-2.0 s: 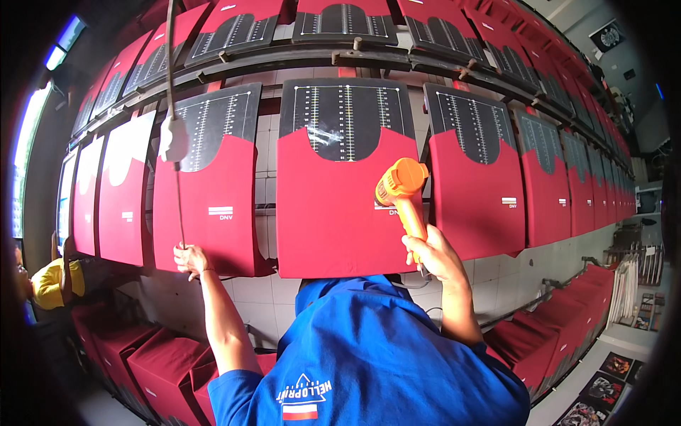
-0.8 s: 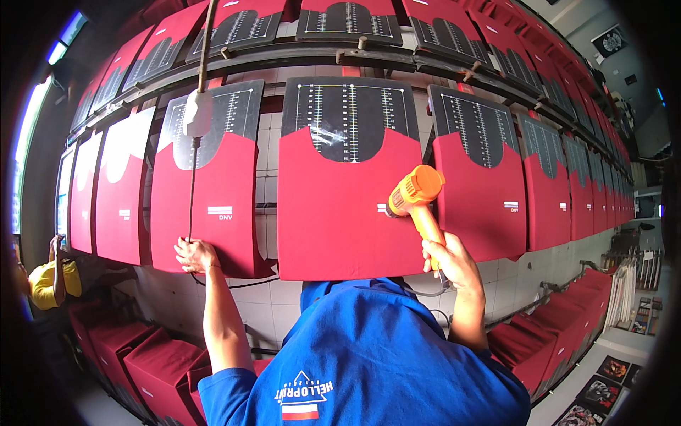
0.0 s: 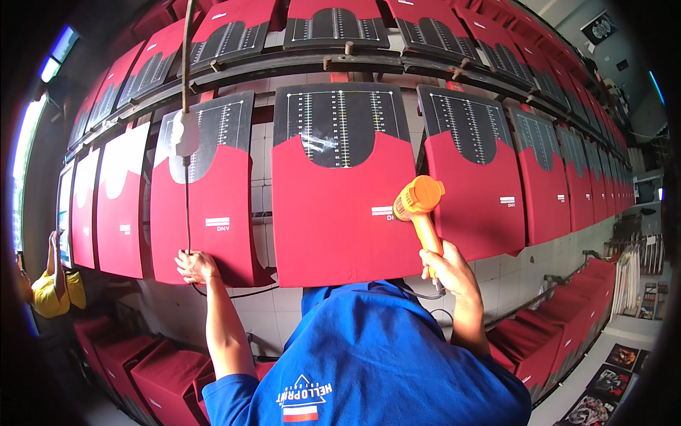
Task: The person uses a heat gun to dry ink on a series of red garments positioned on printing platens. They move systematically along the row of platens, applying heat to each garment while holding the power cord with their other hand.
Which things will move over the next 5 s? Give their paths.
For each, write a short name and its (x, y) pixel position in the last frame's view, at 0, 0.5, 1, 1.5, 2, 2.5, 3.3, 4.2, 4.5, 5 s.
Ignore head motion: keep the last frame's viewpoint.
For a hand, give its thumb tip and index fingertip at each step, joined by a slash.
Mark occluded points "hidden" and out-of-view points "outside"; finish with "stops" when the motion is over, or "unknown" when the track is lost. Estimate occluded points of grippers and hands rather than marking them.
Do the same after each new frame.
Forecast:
orange heat gun: (418, 206) (425, 202) (421, 201) (418, 203) (377, 208) (208, 216) (191, 209) (196, 210) (198, 211) (206, 211)
black power cord with white socket: (188, 218) (188, 217) (188, 215) (191, 216) (182, 224) (101, 236) (178, 206) (176, 206) (174, 200) (174, 200)
left hand: (188, 252)/(179, 251) (188, 252)/(179, 251) (187, 251)/(178, 251) (189, 250)/(180, 250) (177, 261)/(168, 258) (114, 267)/(112, 267) (133, 255)/(133, 254) stops
right hand: (423, 252)/(424, 254) (429, 247)/(429, 251) (425, 247)/(420, 245) (415, 248)/(415, 254) (380, 262)/(381, 252) (216, 263)/(228, 257) (189, 255)/(199, 254) (193, 258)/(205, 253) (198, 255)/(208, 256) (207, 256)/(215, 256)

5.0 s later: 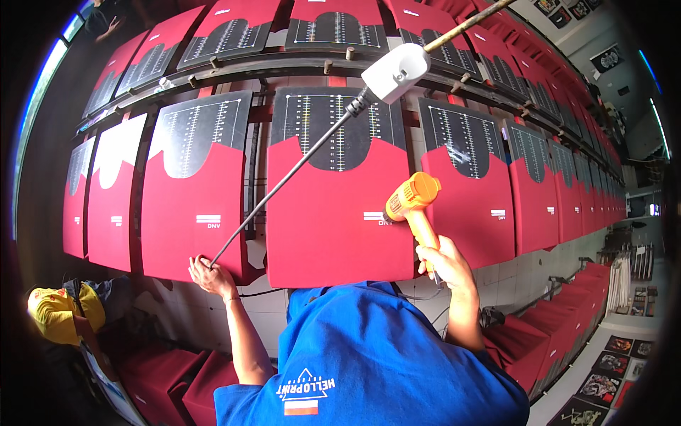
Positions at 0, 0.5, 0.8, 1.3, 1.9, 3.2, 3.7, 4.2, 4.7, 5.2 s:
orange heat gun: (412, 203) (420, 204) (423, 213) (413, 211) (221, 213) (177, 206) (177, 208) (185, 206) (195, 206) (197, 216)
black power cord with white socket: (277, 189) (269, 193) (246, 191) (215, 206) (129, 159) (155, 181) stops
left hand: (202, 259)/(198, 255) (203, 259)/(199, 255) (202, 259)/(197, 255) (174, 268)/(167, 259) (89, 251)/(84, 246) (120, 253)/(118, 248) stops
right hand: (418, 247)/(420, 248) (422, 250)/(423, 252) (426, 259)/(425, 258) (417, 256)/(416, 253) (232, 264)/(238, 257) (178, 251)/(190, 251) (180, 252)/(190, 252) (187, 253)/(196, 253) (196, 254)/(206, 255) (199, 264)/(208, 264)

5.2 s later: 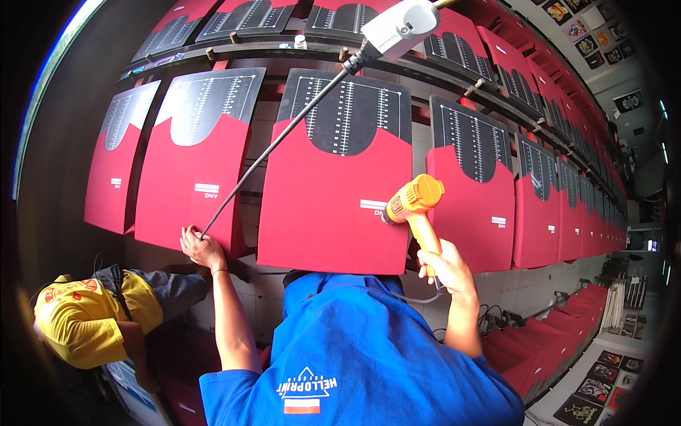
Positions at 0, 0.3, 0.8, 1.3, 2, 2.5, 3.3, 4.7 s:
orange heat gun: (415, 204) (411, 203) (384, 191) (490, 203) (528, 233) stops
black power cord with white socket: (266, 154) (272, 157) (270, 157) (309, 186) (340, 180) (343, 173) (365, 181) (355, 156)
left hand: (195, 232)/(191, 227) (195, 232)/(191, 227) (202, 240)/(196, 234) (253, 271)/(245, 270) (285, 258)/(286, 264) (291, 258)/(289, 264) (297, 258)/(294, 262) (296, 241)/(290, 246)
right hand: (419, 253)/(421, 253) (412, 253)/(414, 252) (391, 239)/(392, 241) (499, 243)/(482, 235) (517, 252)/(525, 247) (515, 241)/(522, 244) (521, 241)/(516, 244) (518, 242)/(515, 249)

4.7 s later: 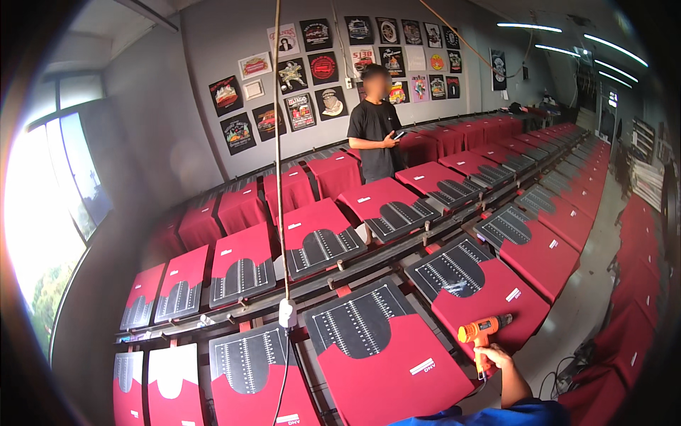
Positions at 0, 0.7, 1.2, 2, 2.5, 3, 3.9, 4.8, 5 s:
orange heat gun: (480, 332) (480, 334) (480, 331) (480, 330) (480, 330) (480, 331) (479, 330) (460, 344) (417, 376)
black power cord with white socket: (284, 383) (285, 387) (280, 384) (287, 382) (282, 374) (287, 379) (291, 391) (308, 407) (327, 417)
right hand: (478, 349)/(481, 356) (476, 349)/(479, 356) (476, 349)/(481, 355) (477, 349)/(479, 355) (477, 349)/(483, 355) (478, 349)/(483, 356) (480, 345)/(479, 348) (475, 364)/(457, 363) (448, 380)/(420, 392)

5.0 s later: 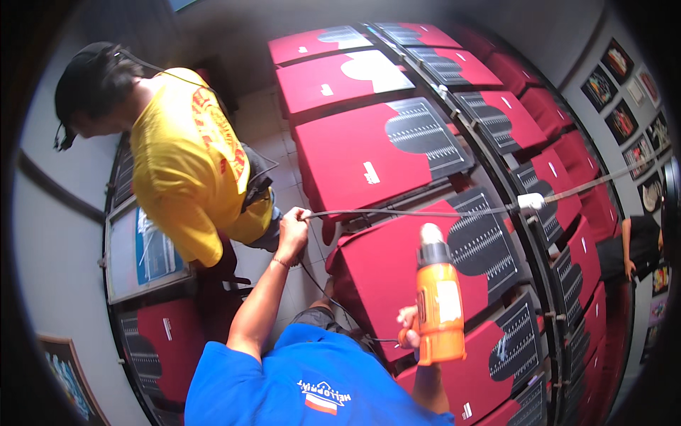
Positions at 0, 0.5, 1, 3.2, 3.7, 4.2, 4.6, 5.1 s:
orange heat gun: (437, 304) (388, 172) outside hidden outside outside outside (275, 1)
black power cord with white socket: (383, 212) (298, 241) (276, 136) hidden outside outside outside (267, 17)
left hand: (307, 212)/(307, 215) (292, 252)/(292, 249) (281, 233)/(276, 209) (250, 119)/(256, 125) (235, 56)/(239, 61) (263, 12)/(269, 13) (282, 6)/(290, 12) (271, 26)/(269, 32)
right hand: (426, 336)/(414, 307) (354, 215)/(355, 167) outside unknown

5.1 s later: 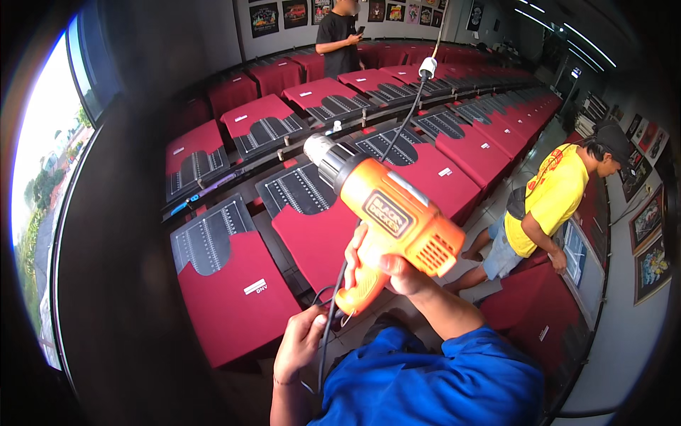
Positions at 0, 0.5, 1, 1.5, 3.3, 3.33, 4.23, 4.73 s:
orange heat gun: (385, 216) (463, 174) (383, 201) (369, 203) (374, 199) (375, 198) (384, 191) (389, 202)
black power cord with white socket: (331, 309) (294, 238) (261, 242) (285, 234) (320, 240) (321, 242) (326, 248) (311, 244)
left hand: (325, 312)/(332, 320) (265, 300)/(275, 307) (257, 339)/(260, 345) (264, 338)/(262, 341) (267, 333)/(266, 336) stops
right hand: (381, 260)/(355, 239) (468, 188)/(447, 180) (401, 217)/(395, 215) (387, 219)/(382, 213) (387, 217)/(385, 213) (388, 217)/(385, 213) (391, 211)/(392, 209) (396, 222)/(398, 220)

